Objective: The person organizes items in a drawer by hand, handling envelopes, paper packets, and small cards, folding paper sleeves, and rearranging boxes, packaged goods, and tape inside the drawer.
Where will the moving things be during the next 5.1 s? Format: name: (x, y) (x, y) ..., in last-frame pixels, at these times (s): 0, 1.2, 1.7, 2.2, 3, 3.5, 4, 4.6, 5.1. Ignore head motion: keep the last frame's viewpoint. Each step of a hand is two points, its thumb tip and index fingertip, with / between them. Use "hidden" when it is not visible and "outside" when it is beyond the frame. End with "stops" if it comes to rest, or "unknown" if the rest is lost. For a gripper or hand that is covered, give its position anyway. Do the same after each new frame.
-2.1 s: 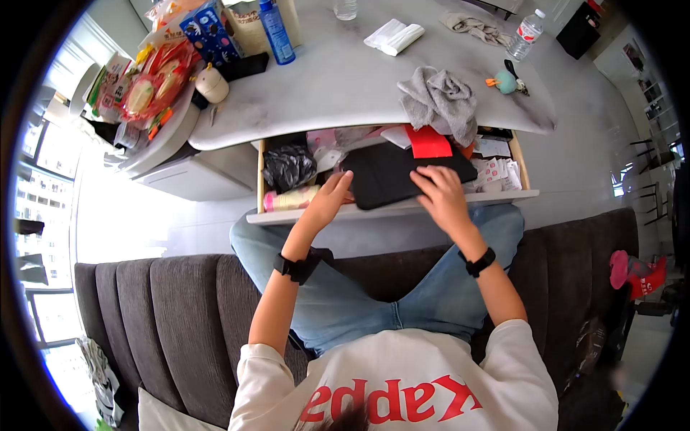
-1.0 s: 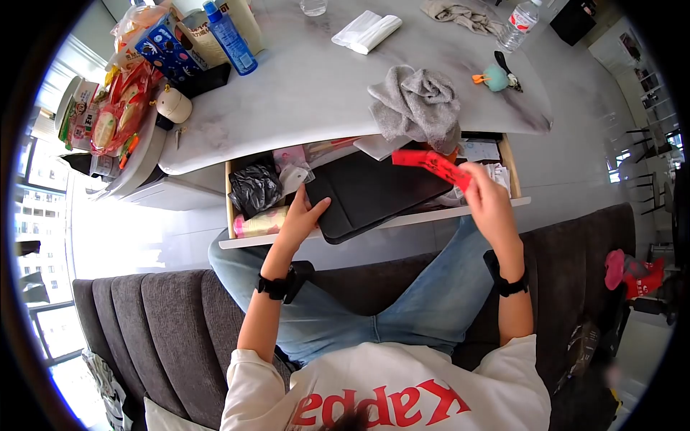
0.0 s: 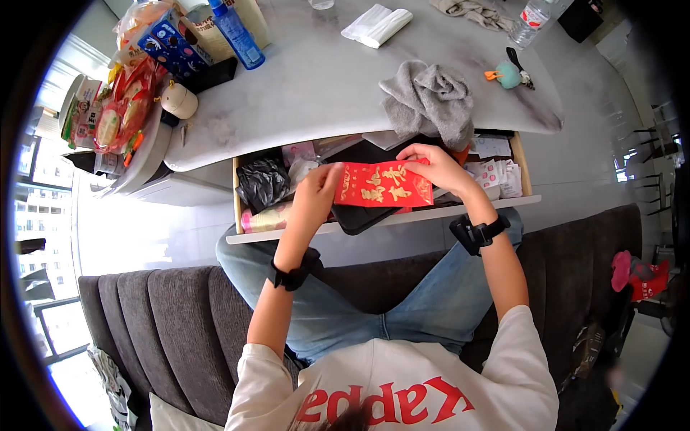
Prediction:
black flat case: (377, 194) (376, 187) (362, 249) (358, 258) (389, 207) (407, 187) (388, 168) (440, 166) (404, 164)
red envelope with gold lettering: (383, 184) (373, 197) (389, 257) (361, 257) (410, 213) (423, 194) (385, 180) (422, 171) (367, 171)
crumpled black plastic bag: (263, 182) (263, 182) (263, 182) (263, 182) (263, 182) (270, 180) (205, 205) (256, 203) (287, 207)
left hand: (342, 173)/(333, 164) (326, 233)/(341, 201) (337, 297)/(344, 273) (335, 324)/(333, 282) (264, 218)/(251, 183) (272, 195)/(265, 168) (213, 208)/(204, 193) (268, 212)/(261, 192) (294, 212)/(284, 204)
right hand: (406, 169)/(399, 161) (414, 211)/(403, 186) (438, 225)/(428, 205) (418, 241)/(412, 213) (432, 214)/(414, 199) (450, 202)/(429, 183) (408, 190)/(393, 173) (440, 187)/(433, 166) (384, 183)/(381, 166)

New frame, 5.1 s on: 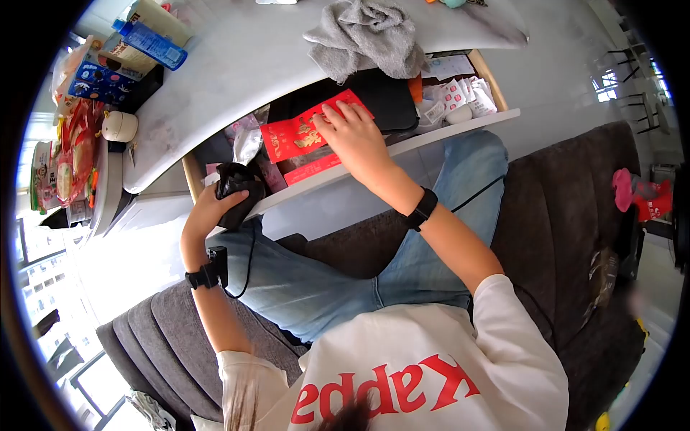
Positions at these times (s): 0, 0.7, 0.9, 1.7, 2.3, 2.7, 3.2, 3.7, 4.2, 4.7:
black flat case: (350, 108) (337, 115) (333, 115) (344, 112) stops
red envelope with gold lettering: (313, 127) (287, 144) (289, 140) (304, 109) stops
crumpled black plastic bag: (239, 191) (234, 197) (234, 196) (227, 160) stops
left hand: (244, 193)/(236, 189) (243, 197)/(237, 192) (240, 192)/(233, 188) (395, 166)/(395, 132) (417, 169)/(410, 147) (414, 169)/(410, 149) (416, 167)/(412, 146) (414, 168)/(413, 143) (415, 168)/(412, 144) (444, 110)/(442, 94)
right hand: (330, 134)/(322, 116) (306, 150)/(296, 132) (315, 157)/(302, 133) (452, 128)/(457, 129) (442, 79)/(443, 52) (448, 89)/(447, 61) (463, 64)/(451, 42) (458, 61)/(457, 48) (458, 62)/(464, 54) (460, 57)/(468, 52)

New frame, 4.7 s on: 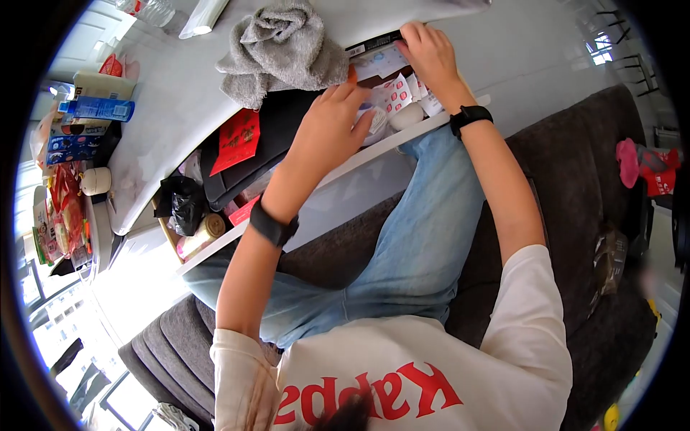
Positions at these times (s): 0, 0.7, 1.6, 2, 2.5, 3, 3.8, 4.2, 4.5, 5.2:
black flat case: (262, 142) (262, 142) (257, 147) (252, 155) (249, 162) (247, 170) (255, 163) (240, 169) (226, 194) (217, 197)
red envelope with gold lettering: (237, 140) (237, 140) (237, 140) (225, 152) (224, 155) (223, 159) (225, 159) (216, 150) (217, 148) (208, 156)
orange pouch: (350, 77) (350, 77) (350, 77) (350, 77) (324, 117) (328, 130) (329, 110) (324, 105) (312, 115) (281, 125)
left hand: (371, 116)/(368, 97) (340, 89)/(332, 65) (333, 126)/(330, 116) (321, 165)/(328, 143) (315, 177)/(326, 147) (290, 194)/(324, 152) (298, 197)/(310, 151) (272, 215)/(271, 176) (240, 259)/(241, 224) (248, 265)/(245, 220)
right hand: (399, 42)/(407, 34) (392, 82)/(381, 59) (389, 75)/(383, 60) (392, 81)/(386, 66) (392, 85)/(385, 70) (393, 83)/(388, 68) (394, 84)/(387, 68) (347, 121)/(322, 108) (351, 125)/(331, 119) (289, 160)/(288, 154)

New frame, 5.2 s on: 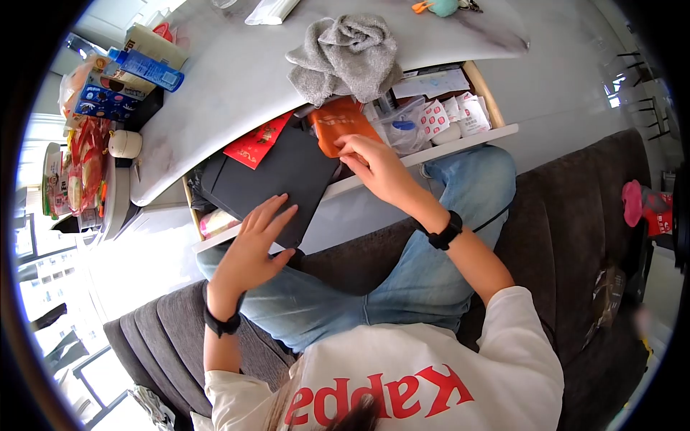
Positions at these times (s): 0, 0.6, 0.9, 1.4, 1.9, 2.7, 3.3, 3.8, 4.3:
orange pouch: (343, 125) (349, 132) (349, 131) (338, 131) (329, 158) (342, 137) stops
stack of red and white coupons: hidden hidden hidden hidden (355, 126) (367, 136) (427, 128) (428, 135) (429, 151)
left hand: (286, 252)/(295, 206) (369, 115)/(362, 102) (368, 109)/(357, 87) (357, 106)/(358, 94) (338, 131)/(338, 118) (336, 150)/(348, 125) (408, 159)/(402, 140) (401, 175)/(400, 145) (430, 199)/(415, 141)
right hand: (347, 158)/(346, 152) (343, 167)/(339, 147) (346, 167)/(343, 148) (345, 175)/(340, 160) (343, 184)/(334, 155) (387, 138)/(382, 125) (434, 140)/(427, 124) (406, 125)/(454, 99) (423, 139)/(442, 99)

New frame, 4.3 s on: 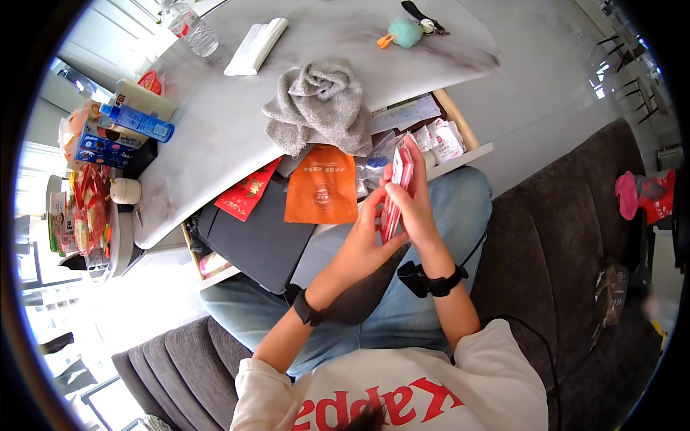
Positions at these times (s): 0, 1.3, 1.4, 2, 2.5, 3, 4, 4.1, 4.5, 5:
orange pouch: (321, 186) (321, 186) (321, 186) (321, 186) (321, 186) (321, 186) (319, 182) (320, 182) (319, 182) (301, 169)
stack of red and white coupons: (397, 192) (390, 210) (384, 216) (354, 210) (355, 199) (382, 186) (409, 114) (409, 114) (402, 115) (406, 111)
left hand: (403, 236)/(384, 184) (327, 201)/(356, 189) (325, 202)/(356, 193) (317, 199)/(316, 188) (322, 194)/(318, 180) (358, 196)/(335, 163) (342, 228)/(346, 194) (343, 228)/(346, 195) (337, 231)/(342, 204) (291, 197)/(296, 180)
right hand: (387, 183)/(406, 139) (388, 210)/(422, 189) (375, 220)/(416, 196) (365, 229)/(384, 178) (394, 203)/(393, 172) (421, 185)/(415, 158) (438, 110)/(441, 100) (434, 108)/(440, 100) (409, 128)/(408, 113) (396, 133)/(394, 130)

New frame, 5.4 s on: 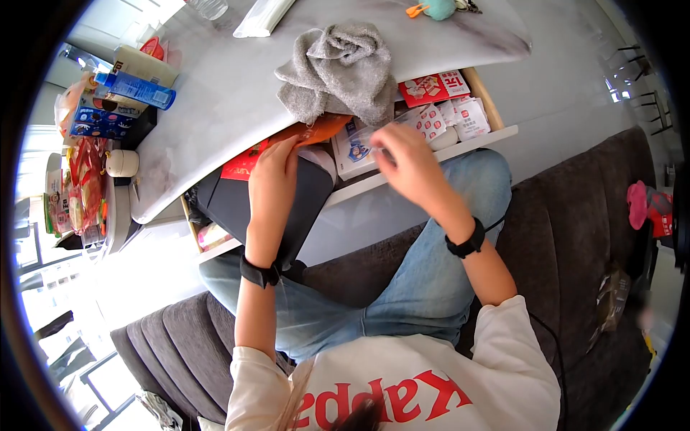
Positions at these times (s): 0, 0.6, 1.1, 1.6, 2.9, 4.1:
white carton with barcode: (356, 149) (354, 152) (354, 140) (355, 122) (380, 100) (370, 114)
left hand: (295, 152)/(296, 138) (330, 212)/(328, 172) (320, 202)/(322, 175) (346, 165)/(352, 163) (329, 159)/(326, 161) (334, 153)/(334, 148)
right hand: (378, 155)/(380, 148) (347, 174)/(356, 134) (369, 148)/(364, 123) (375, 119)/(381, 108) (393, 113)/(400, 96) (396, 124)/(399, 107)

